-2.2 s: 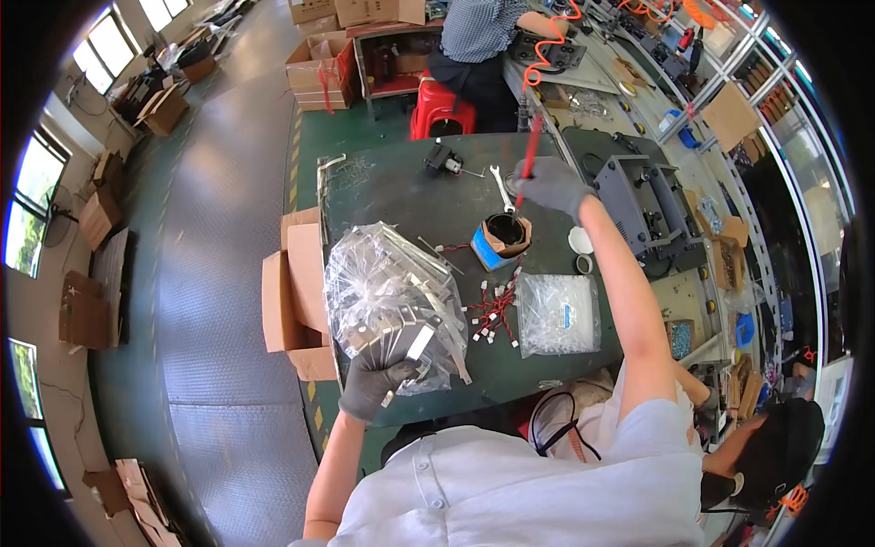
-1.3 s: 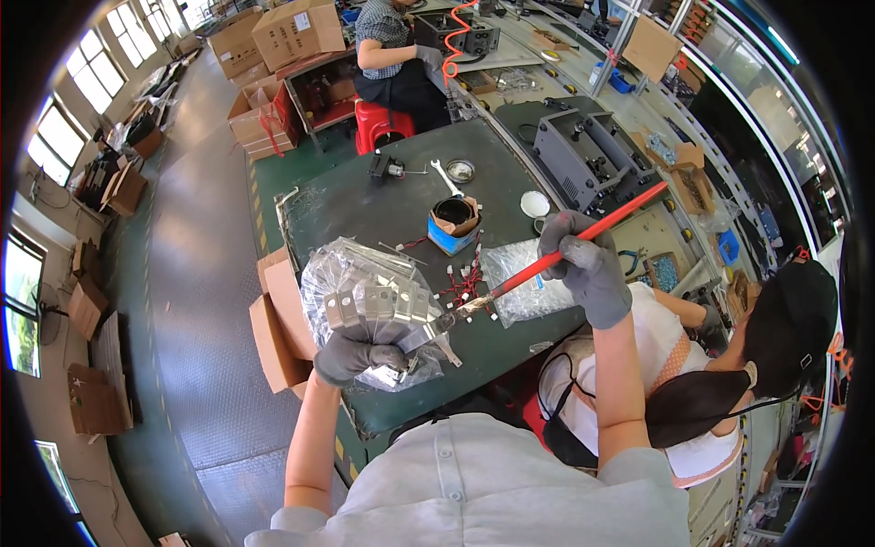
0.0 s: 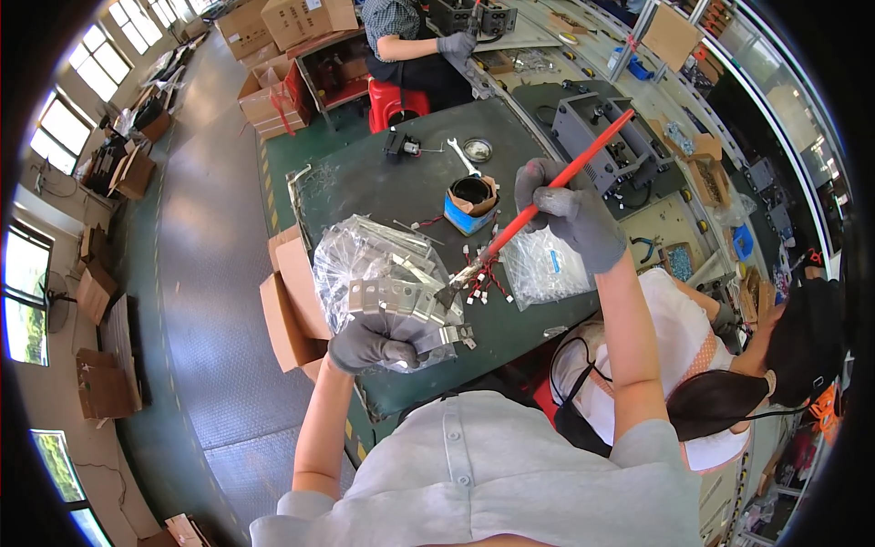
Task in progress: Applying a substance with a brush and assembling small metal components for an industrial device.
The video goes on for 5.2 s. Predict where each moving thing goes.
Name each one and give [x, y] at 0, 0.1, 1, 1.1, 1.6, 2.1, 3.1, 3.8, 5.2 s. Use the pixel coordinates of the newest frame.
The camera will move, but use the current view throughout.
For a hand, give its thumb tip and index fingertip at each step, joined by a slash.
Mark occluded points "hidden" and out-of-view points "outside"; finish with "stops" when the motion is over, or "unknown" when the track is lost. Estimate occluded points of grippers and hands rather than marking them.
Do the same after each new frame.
red-handled brush: [550, 191] [547, 187] [552, 172] [563, 172] [523, 183] [510, 187] [530, 140] [444, 165] [501, 164]
bunch of L-shaped metal brackets: [402, 309] [404, 308] [431, 317] [431, 316] [447, 322] [454, 323] [455, 314] [434, 317] [457, 333]
left hand: [412, 364]/[427, 335] [410, 358]/[427, 334] [436, 357]/[450, 329] [434, 360]/[447, 330] [445, 363]/[456, 321] [450, 359]/[461, 321] [452, 352]/[460, 324] [440, 349]/[441, 338] [445, 372]/[451, 346]
right hand: [540, 201]/[536, 202] [540, 190]/[536, 188] [545, 157]/[538, 172] [565, 147]/[555, 164] [510, 170]/[509, 185] [499, 167]/[498, 194] [520, 133]/[517, 144] [454, 169]/[453, 165] [501, 158]/[494, 159]

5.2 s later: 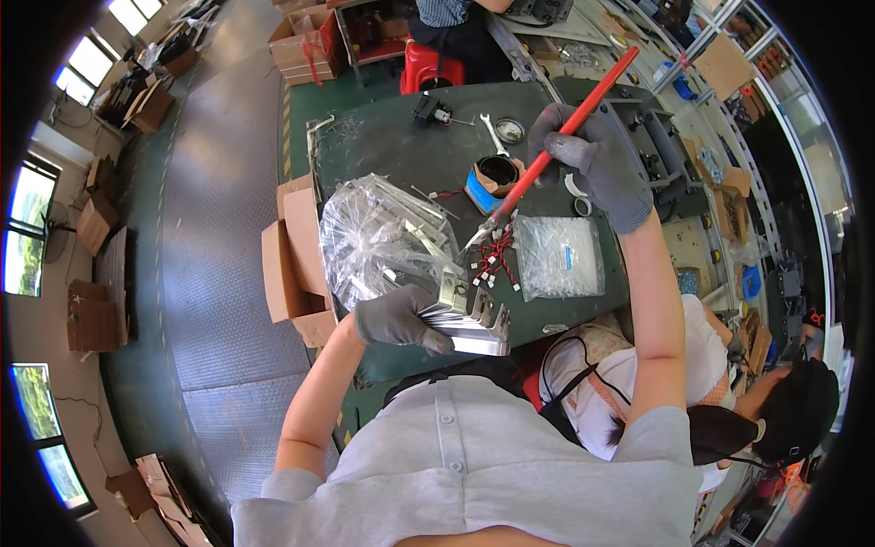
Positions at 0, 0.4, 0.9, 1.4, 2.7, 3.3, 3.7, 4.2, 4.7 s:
red-handled brush: [550, 150] [530, 153] [594, 132] [553, 494] outside [619, 542] [578, 472] [521, 390] [539, 342]
bunch of L-shaped metal brackets: [465, 317] [475, 314] [469, 308] [519, 382] [685, 468] [685, 468] hidden hidden hidden
left hand: [445, 355]/[455, 328] [458, 344]/[456, 330] [450, 334]/[463, 318] [499, 398]/[509, 388] [603, 503]/[600, 500] [432, 385]/[431, 372] [420, 276]/[418, 271] [389, 307]/[399, 297] [406, 301]/[410, 296]
right hand: [551, 144]/[543, 144] [516, 154]/[516, 160] [585, 123]/[583, 125] [539, 490]/[554, 495] outside outside [561, 493]/[571, 477] [511, 408]/[514, 396] [532, 360]/[531, 349]

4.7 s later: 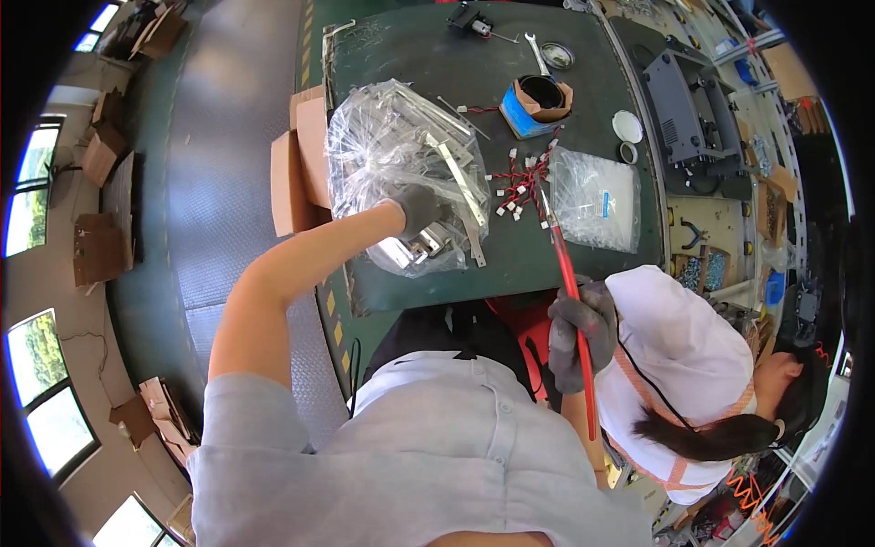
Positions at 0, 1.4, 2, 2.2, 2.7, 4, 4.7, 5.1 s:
red-handled brush: [573, 301] [598, 311] [587, 247] [581, 252] [585, 247] [615, 266] [634, 210] [599, 197]
bunch of L-shaped metal brackets: [432, 223] [482, 201] [512, 224] [474, 287] [478, 282] [470, 191] [528, 223] [518, 226]
left hand: [418, 222]/[424, 217] [464, 217]/[480, 207] [505, 260]/[503, 228] [481, 272]/[504, 269] [481, 292]/[507, 276] [472, 158]/[491, 157] [525, 236]/[543, 229] [516, 248]/[536, 231]
right hand: [560, 321]/[561, 307] [573, 322]/[574, 302] [564, 229]/[573, 213] [552, 248]/[557, 235] [560, 231]/[557, 217] [566, 272]/[592, 268] [606, 198]/[607, 192] [580, 196]/[576, 192]

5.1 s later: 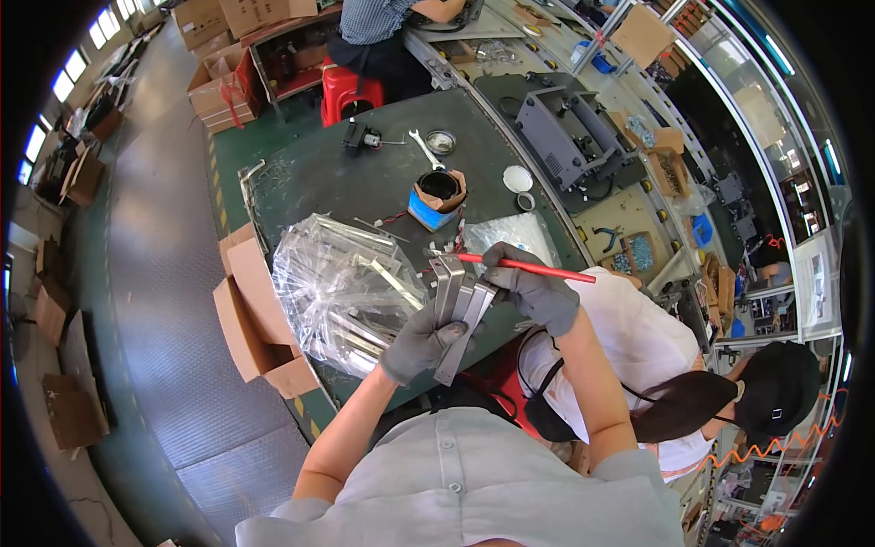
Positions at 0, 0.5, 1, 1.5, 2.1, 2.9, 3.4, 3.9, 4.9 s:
red-handled brush: [509, 264] [501, 244] [496, 232] [477, 256] [460, 263] [482, 233] [525, 264] [521, 271] [542, 258]
bunch of L-shaped metal brackets: [458, 312] [454, 302] [459, 305] [466, 320] [467, 326] [463, 318] [462, 314] [462, 312] [476, 298]
left hand: [463, 328]/[472, 308] [456, 327]/[467, 310] [456, 330]/[462, 315] [463, 347]/[466, 337] [463, 346]/[461, 337] [457, 348]/[461, 343] [454, 338]/[460, 337] [455, 337]/[462, 329] [467, 326]/[472, 332]
right hand: [494, 270]/[491, 267] [480, 262]/[477, 251] [473, 249]/[467, 242] [457, 293]/[456, 274] [449, 296]/[434, 285] [455, 251]/[447, 251] [509, 288]/[507, 269] [508, 282]/[506, 272] [523, 256]/[526, 248]

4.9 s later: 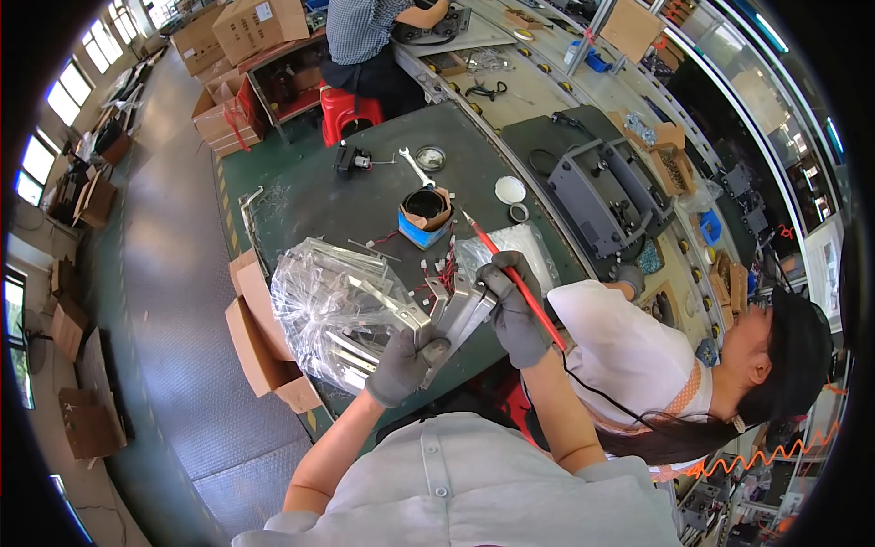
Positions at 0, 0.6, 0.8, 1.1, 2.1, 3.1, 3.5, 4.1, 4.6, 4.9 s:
red-handled brush: [514, 278] [477, 265] [474, 257] [459, 261] [435, 238] [418, 172] [394, 180] [480, 237] [475, 249] [476, 249]
bunch of L-shaped metal brackets: [448, 320] [457, 329] [453, 326] [449, 322] [455, 299] [414, 322] [394, 334] [356, 343] [352, 353] [350, 356]
left hand: [443, 348]/[449, 354] [446, 360]/[452, 354] [437, 352]/[445, 338] [441, 352]/[445, 346] [444, 329]/[445, 324] [410, 342]/[410, 339] [393, 357]/[392, 348] [357, 371]/[363, 348] [354, 384]/[361, 363] [354, 386]/[359, 363]
right hand: [493, 277]/[497, 268] [461, 280]/[452, 269] [457, 278]/[448, 271] [449, 286]/[444, 273] [430, 266]/[420, 258] [411, 180]/[428, 182] [394, 188]/[410, 184] [502, 178]/[490, 207] [479, 205]/[477, 235] [482, 202]/[477, 237]

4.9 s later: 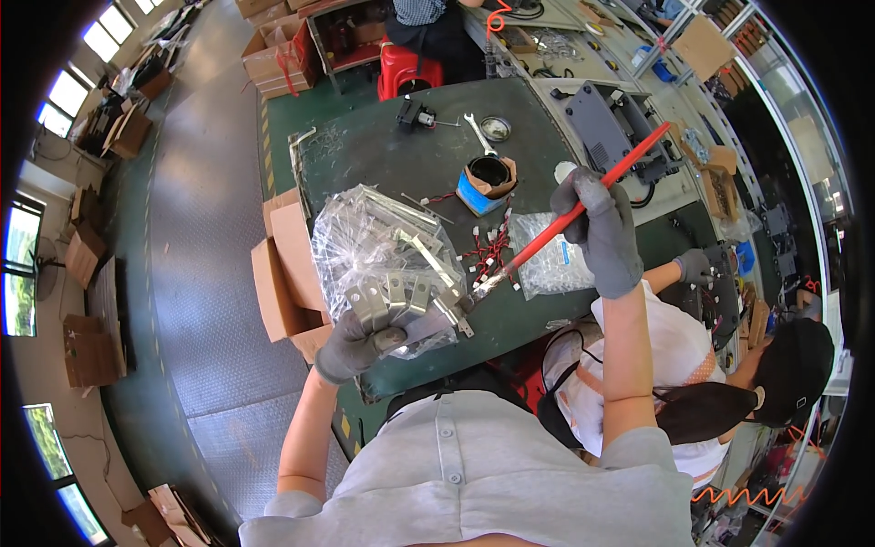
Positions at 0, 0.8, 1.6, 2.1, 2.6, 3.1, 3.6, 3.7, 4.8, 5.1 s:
red-handled brush: [569, 217] [570, 199] [547, 186] [543, 182] [540, 174] [511, 161] [510, 169] [504, 164] [613, 500] outside
bunch of L-shaped metal brackets: [402, 308] [412, 312] [442, 329] [460, 336] [470, 334] [479, 329] [483, 332] [484, 333] [519, 424] [601, 500]
left hand: [400, 340]/[410, 317] [404, 345]/[414, 313] [423, 357]/[436, 327] [432, 362]/[447, 340] [442, 354]/[451, 335] [450, 350]/[462, 329] [449, 349]/[454, 335] [456, 347]/[458, 336] [507, 420]/[512, 415] [596, 506]/[598, 502]
right hand: [586, 173]/[570, 206] [578, 161]/[561, 194] [554, 137]/[544, 174] [537, 142]/[522, 184] [523, 118]/[526, 160] [479, 124]/[490, 155] [471, 143]/[482, 174] [464, 142]/[472, 169] [602, 521]/[607, 503] outside

